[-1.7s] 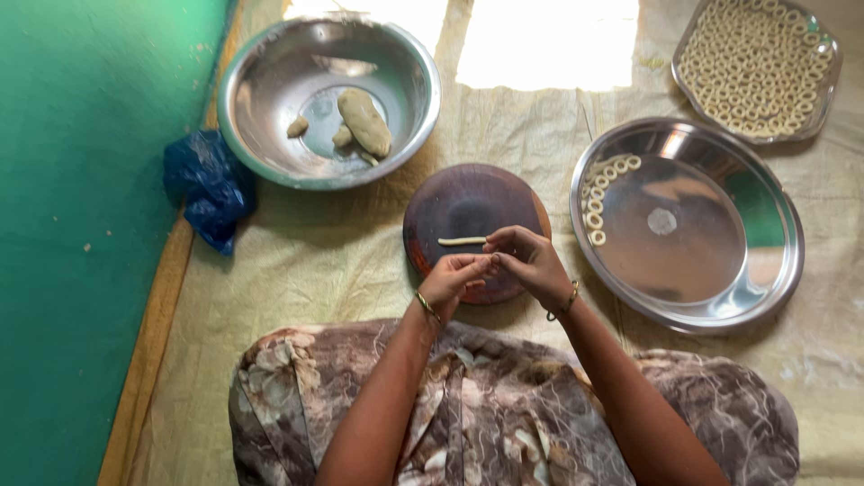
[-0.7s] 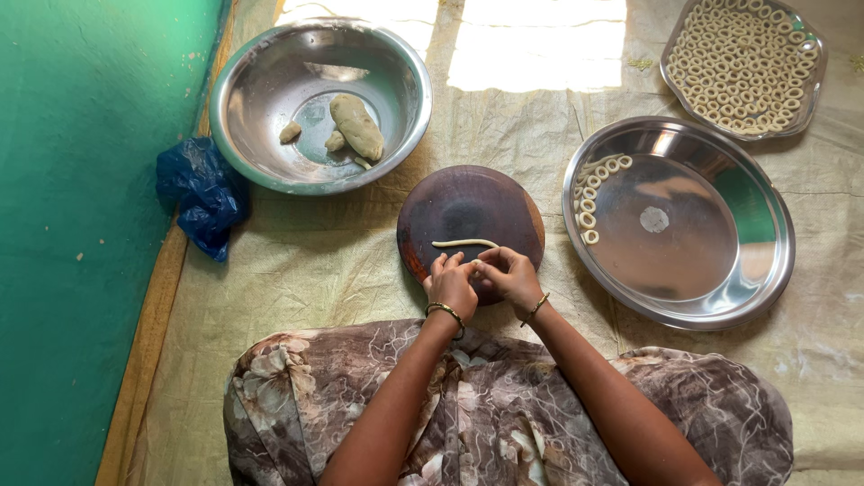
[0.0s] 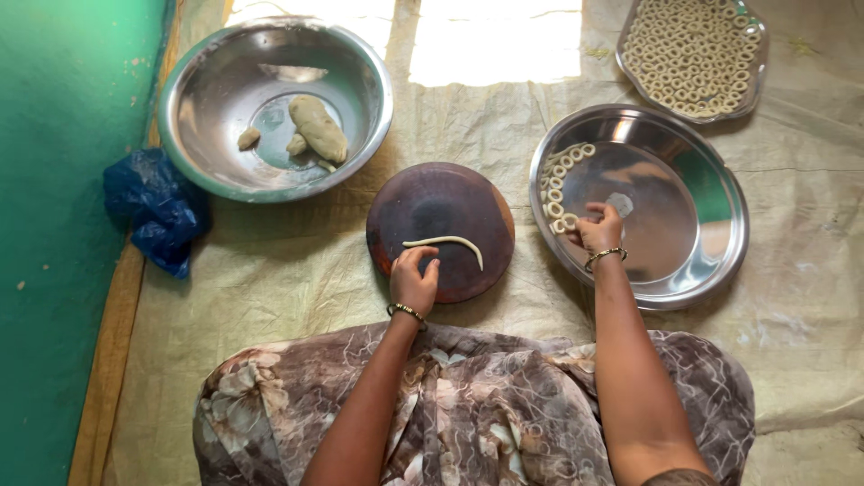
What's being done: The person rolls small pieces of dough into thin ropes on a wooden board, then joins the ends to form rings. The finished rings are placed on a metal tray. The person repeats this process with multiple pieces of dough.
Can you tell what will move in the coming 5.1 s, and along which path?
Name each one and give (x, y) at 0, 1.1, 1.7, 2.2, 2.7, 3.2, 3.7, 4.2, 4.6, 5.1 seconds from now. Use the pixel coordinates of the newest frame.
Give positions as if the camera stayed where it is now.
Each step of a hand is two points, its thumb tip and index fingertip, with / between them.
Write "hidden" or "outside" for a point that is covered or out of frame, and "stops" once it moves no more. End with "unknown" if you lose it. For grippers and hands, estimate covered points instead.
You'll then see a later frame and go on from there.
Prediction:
small dough ring: (570, 221) (570, 243) stops
thin dough rope: (452, 239) (452, 239) (456, 242) (445, 251) (458, 253) (454, 253) (443, 247) (444, 236) (453, 257) (445, 243)
left hand: (436, 261)/(434, 252) (427, 265)/(428, 258) (422, 257)/(418, 239) (406, 262)/(406, 250) (452, 259)/(452, 253) (417, 264)/(420, 249) (466, 265)/(446, 231) (502, 258)/(476, 218) (518, 309)/(484, 262) (509, 267)/(479, 227)
right hand: (577, 223)/(587, 208) (578, 242)/(576, 236) (487, 252)/(499, 245) (486, 255)/(488, 245) (489, 246)/(486, 235) (502, 242)/(502, 234) (537, 240)/(539, 228) (535, 220)/(540, 208) (531, 223)/(539, 205) (528, 223)/(542, 201)

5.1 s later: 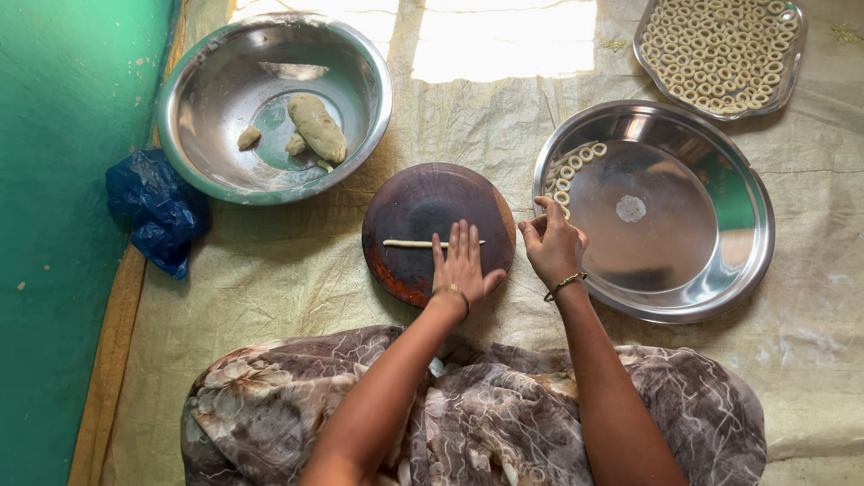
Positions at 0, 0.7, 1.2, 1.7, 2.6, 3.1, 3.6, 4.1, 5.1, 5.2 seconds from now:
thin dough rope: (433, 244) (435, 265) (438, 242) (439, 246) (436, 254) (439, 251) (439, 249) (436, 239) (441, 229) (441, 231)
left hand: (503, 269)/(472, 225) (511, 321)/(486, 267) (500, 278)/(471, 232) (495, 290)/(469, 242) (509, 299)/(484, 249) (480, 284)/(454, 237) (475, 286)/(453, 242) (478, 268)/(448, 223) (461, 225)/(433, 190) (462, 231)/(432, 195)
right hand: (522, 224)/(538, 201) (518, 225)/(535, 198) (519, 227)/(535, 200) (516, 228)/(533, 200) (513, 228)/(529, 201) (513, 231)/(529, 203) (512, 232)/(524, 206) (508, 233)/(520, 208) (502, 240)/(513, 214) (504, 242)/(514, 215)

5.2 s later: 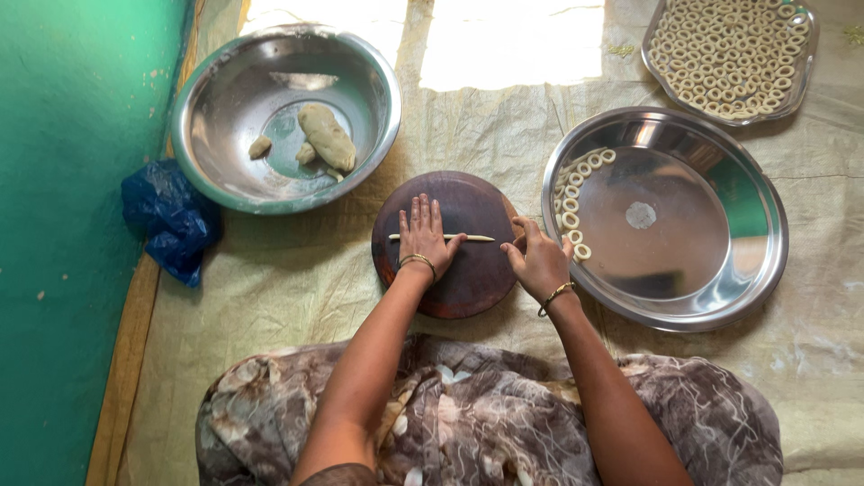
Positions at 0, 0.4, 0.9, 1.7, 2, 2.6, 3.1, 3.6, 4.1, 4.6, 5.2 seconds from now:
thin dough rope: (443, 236) (446, 271) (444, 263) (447, 259) (440, 280) (441, 257) (432, 239) (434, 269) (443, 274) (454, 266) (451, 267)
left hand: (465, 235)/(434, 199) (467, 314)/(434, 267) (449, 279)/(424, 238) (447, 280)/(426, 233) (445, 326)/(419, 275) (441, 270)/(415, 228) (473, 255)/(451, 209) (454, 299)/(450, 262) (447, 275)/(445, 271) (453, 271)/(450, 272) (452, 256)/(457, 261)
right hand: (507, 247)/(516, 220) (507, 253)/(515, 229) (506, 259)/(513, 238) (500, 255)/(507, 240) (501, 258)/(507, 245) (498, 258)/(505, 245) (491, 258)/(498, 245) (487, 278)/(488, 260) (487, 278)/(488, 265) (490, 262)/(492, 252) (478, 268)/(474, 260)

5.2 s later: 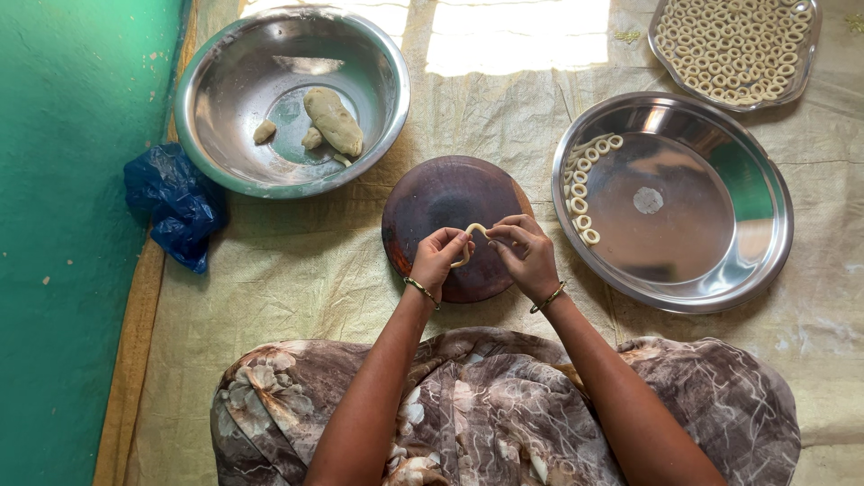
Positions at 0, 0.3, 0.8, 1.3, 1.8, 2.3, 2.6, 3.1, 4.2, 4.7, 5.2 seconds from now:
thin dough rope: (466, 243) (470, 262) (466, 260) (462, 261) (467, 266) (461, 274) (459, 275) (459, 275) (454, 242) stops
small dough ring: (477, 229) (480, 239) (478, 236) (475, 245) (482, 245) (478, 253) (481, 250) (489, 244) (468, 262) (464, 265) (474, 267)
left hand: (465, 233)/(470, 238) (471, 239)/(477, 242) (469, 235)/(473, 241) (465, 239)/(469, 244) (474, 244)/(480, 248) (474, 253)/(474, 256) (473, 253)/(473, 258) (479, 240)/(477, 231) (462, 259)/(466, 261) (454, 255)/(460, 258) (460, 260)/(471, 266)
right hand: (494, 244)/(490, 235) (484, 245)/(491, 220) (493, 245)/(478, 237) (494, 232)/(489, 228) (485, 251)/(478, 238) (478, 256)/(479, 249) (479, 256)/(481, 250) (493, 240)/(488, 230) (477, 266)/(474, 230) (476, 271)/(477, 245) (481, 261)/(481, 241)

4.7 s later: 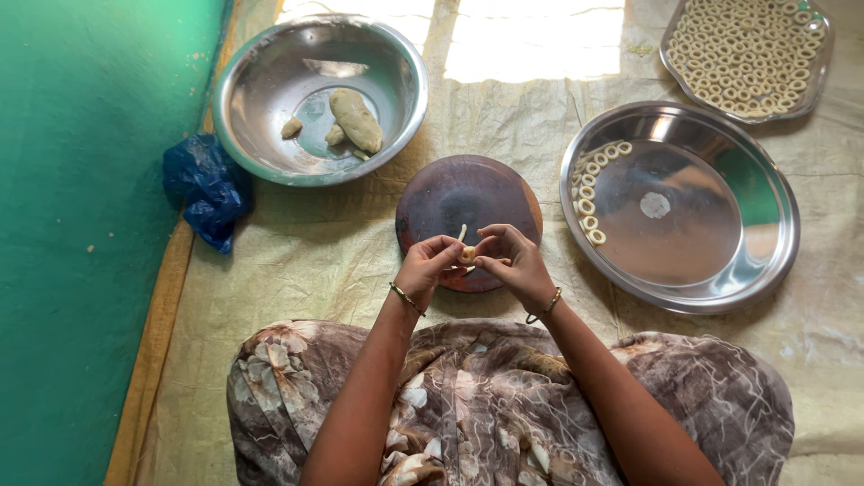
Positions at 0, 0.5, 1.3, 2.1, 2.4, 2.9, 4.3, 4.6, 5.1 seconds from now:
right hand: (478, 260)/(479, 236) (483, 250)/(483, 232) (484, 251)/(483, 238) (489, 248)/(487, 232) (488, 247)/(487, 232) (487, 242)/(483, 238) (481, 251)/(477, 234) (482, 251)/(479, 232) (489, 241)/(486, 228)

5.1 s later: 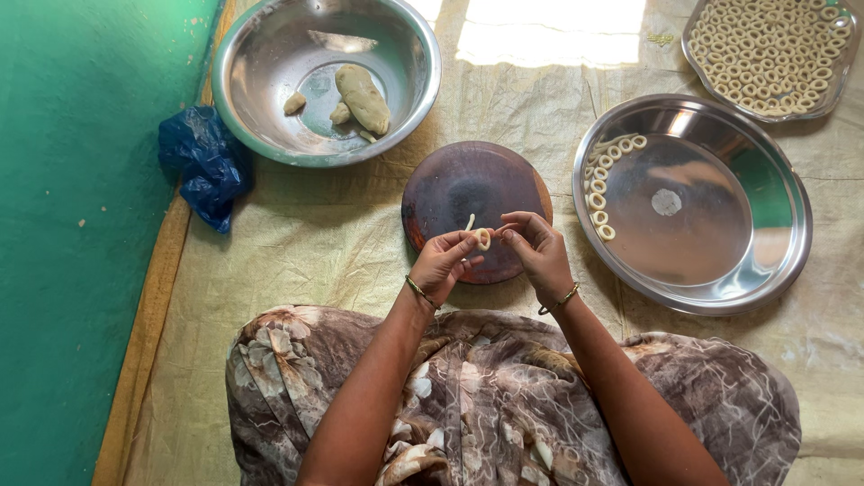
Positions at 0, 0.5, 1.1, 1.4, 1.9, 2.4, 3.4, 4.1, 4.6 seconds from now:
left hand: (472, 235)/(479, 237) (474, 239)/(480, 232) (472, 236)/(479, 232) (471, 237)/(478, 233) (471, 231)/(483, 232) (475, 234)/(489, 237) (473, 235)/(486, 238) (485, 238)/(498, 241) (482, 241)/(482, 237)
right hand: (504, 232)/(501, 218) (503, 233)/(500, 221) (504, 233)/(499, 221) (503, 234)/(500, 224) (503, 233)/(498, 224) (504, 234)/(499, 224) (502, 234)/(499, 223) (496, 247)/(497, 235) (498, 247)/(496, 239)

